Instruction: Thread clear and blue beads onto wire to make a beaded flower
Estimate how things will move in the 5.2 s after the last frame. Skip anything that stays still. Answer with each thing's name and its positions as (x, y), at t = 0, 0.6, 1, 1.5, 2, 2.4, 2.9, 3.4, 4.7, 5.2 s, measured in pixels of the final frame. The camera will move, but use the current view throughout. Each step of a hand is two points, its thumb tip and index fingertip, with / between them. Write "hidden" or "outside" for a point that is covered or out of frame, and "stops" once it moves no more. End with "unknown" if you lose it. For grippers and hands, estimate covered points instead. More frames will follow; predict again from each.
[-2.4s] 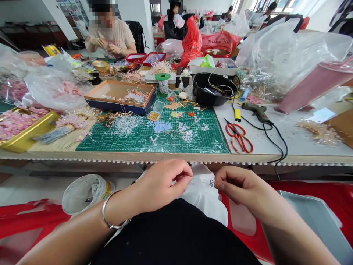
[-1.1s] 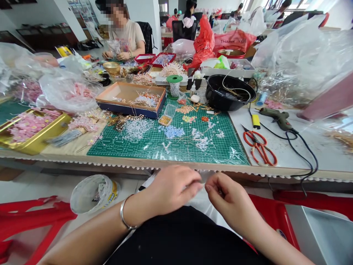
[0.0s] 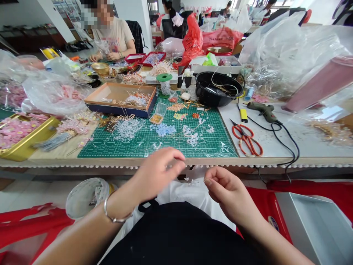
blue and clear beaded flower sprig: (157, 147) (157, 147) (157, 147) (157, 147) (157, 147) (160, 148) (199, 171) (201, 174) (195, 178) (194, 177)
thin gold wire: (204, 178) (199, 185) (197, 186) (195, 184) (211, 173) (209, 178) (202, 180) (202, 181) (196, 186) (195, 185)
left hand: (180, 162)/(181, 160) (193, 186)/(193, 189) (192, 188)/(192, 192) (192, 188)/(192, 191) (155, 146)/(158, 145) (157, 144)/(155, 145) (198, 172)/(195, 170) (204, 179)/(198, 173) (197, 182)/(191, 177) (199, 186)/(191, 178)
right hand: (205, 178)/(208, 185) (208, 175)/(203, 188) (208, 177)/(202, 186) (200, 185)/(204, 194) (215, 180)/(216, 191) (212, 181)/(214, 191) (208, 183)/(207, 189) (207, 180)/(208, 189) (221, 194)/(227, 175) (206, 175)/(201, 175)

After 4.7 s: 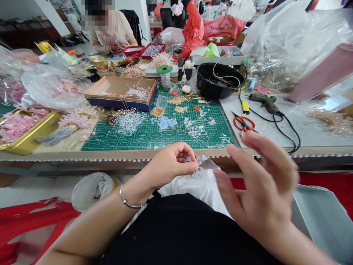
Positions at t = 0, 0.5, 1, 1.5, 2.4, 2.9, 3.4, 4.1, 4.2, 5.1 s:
blue and clear beaded flower sprig: (198, 163) (197, 162) (199, 165) (202, 169) (205, 164) (209, 166) (211, 181) (212, 156) (213, 156) (202, 175)
left hand: (199, 167)/(194, 162) (202, 169)/(194, 163) (200, 169)/(195, 165) (201, 167)/(202, 163) (198, 165)/(195, 159) (197, 167)/(196, 174) (198, 173)/(199, 174) (203, 183)/(208, 185) (204, 181)/(206, 188) (200, 172)/(200, 178)
right hand: (224, 176)/(230, 154) (209, 160)/(203, 161) (198, 167)/(206, 179) (202, 168)/(206, 179) (207, 165)/(211, 172) (212, 167)/(215, 175) (213, 183)/(217, 187) (214, 159)/(219, 167) (216, 159)/(220, 166) (202, 171)/(211, 183)

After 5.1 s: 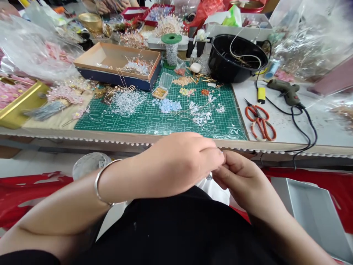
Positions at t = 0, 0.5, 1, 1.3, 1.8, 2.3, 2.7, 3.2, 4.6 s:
blue and clear beaded flower sprig: (212, 171) (211, 165) (209, 172) (215, 170) (220, 158) (227, 157) (229, 158) (227, 156) (222, 189)
left hand: (209, 166)/(207, 173) (209, 163)/(201, 169) (205, 171)/(198, 176) (213, 175)/(207, 172) (226, 171)/(215, 173) (217, 174)/(221, 188) (219, 175)/(215, 176) (205, 166)/(204, 169) (226, 183)/(221, 182)
right hand: (210, 164)/(218, 178) (209, 170)/(213, 182) (206, 182)/(213, 192) (219, 177)/(225, 186) (225, 162)/(228, 170) (226, 167)/(229, 173) (231, 169)/(234, 178) (232, 166)/(228, 166) (221, 191)/(229, 204)

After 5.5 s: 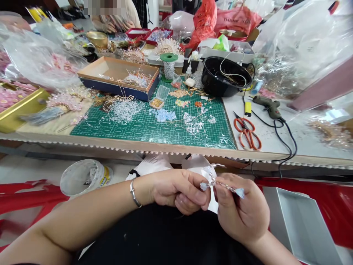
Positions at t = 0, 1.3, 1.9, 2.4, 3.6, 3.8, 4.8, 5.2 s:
blue and clear beaded flower sprig: (216, 186) (213, 190) (213, 178) (211, 185) (209, 195) (207, 194) (203, 179) (201, 177)
thin gold wire: hidden hidden hidden hidden (180, 207) (177, 210) (196, 226) (194, 225)
left hand: (208, 206)/(203, 209) (208, 182)/(197, 190) (211, 177)/(207, 183) (217, 190)/(207, 199) (209, 207)/(210, 203) (210, 212)/(210, 208) (204, 191)/(205, 185) (207, 188)/(202, 187)
right hand: (215, 183)/(218, 207) (215, 195)/(209, 188) (215, 182)/(214, 181) (216, 187)/(213, 184) (217, 198)/(216, 196) (215, 194)/(214, 192) (208, 172)/(210, 180) (206, 173)/(205, 176)

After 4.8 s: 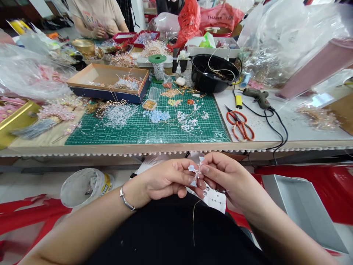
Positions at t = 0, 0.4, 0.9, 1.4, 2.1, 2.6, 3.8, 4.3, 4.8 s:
blue and clear beaded flower sprig: (197, 173) (196, 171) (198, 166) (196, 171) (192, 180) (200, 171) (197, 177) (197, 180) (195, 173)
thin gold wire: (194, 217) (192, 217) (171, 198) (166, 207) (151, 211) hidden hidden hidden hidden
left hand: (199, 183)/(200, 178) (201, 180)/(197, 180) (198, 169)/(199, 177) (198, 174)/(193, 176) (194, 180)/(188, 181) (193, 176)/(197, 175) (190, 177)/(193, 173) (185, 176)/(184, 183) (190, 171)/(187, 180)
right hand: (202, 165)/(204, 172) (200, 166)/(200, 170) (209, 172)/(202, 172) (211, 173)/(205, 170) (207, 176)/(203, 181) (205, 175)/(202, 176) (198, 171)/(202, 182) (196, 174)/(200, 184) (197, 173)/(199, 179)

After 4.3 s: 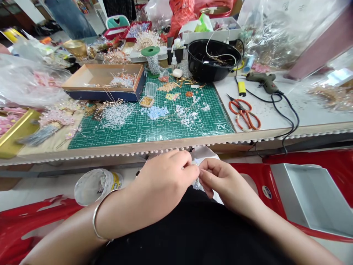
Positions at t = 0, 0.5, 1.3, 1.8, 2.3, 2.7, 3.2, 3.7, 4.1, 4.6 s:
blue and clear beaded flower sprig: (197, 177) (196, 170) (188, 150) (189, 174) (182, 160) (185, 157) (185, 162) (197, 187) (189, 168) (191, 162)
thin gold wire: hidden hidden hidden (191, 173) (161, 189) (186, 165) (189, 166) hidden hidden hidden
left hand: (185, 174)/(185, 181) (190, 168)/(187, 178) (187, 153)/(185, 155) (186, 171)/(191, 177) (185, 162)/(182, 166) (181, 160)/(181, 167) (179, 163)/(185, 167) (179, 180)/(183, 185) (187, 165)/(190, 171) (177, 165)/(183, 157)
right hand: (197, 170)/(201, 181) (198, 170)/(201, 176) (197, 171)/(195, 163) (203, 166)/(207, 182) (200, 165)/(197, 171) (193, 166)/(190, 174) (203, 174)/(191, 167) (199, 166)/(207, 181) (199, 172)/(201, 179) (194, 172)/(195, 161)

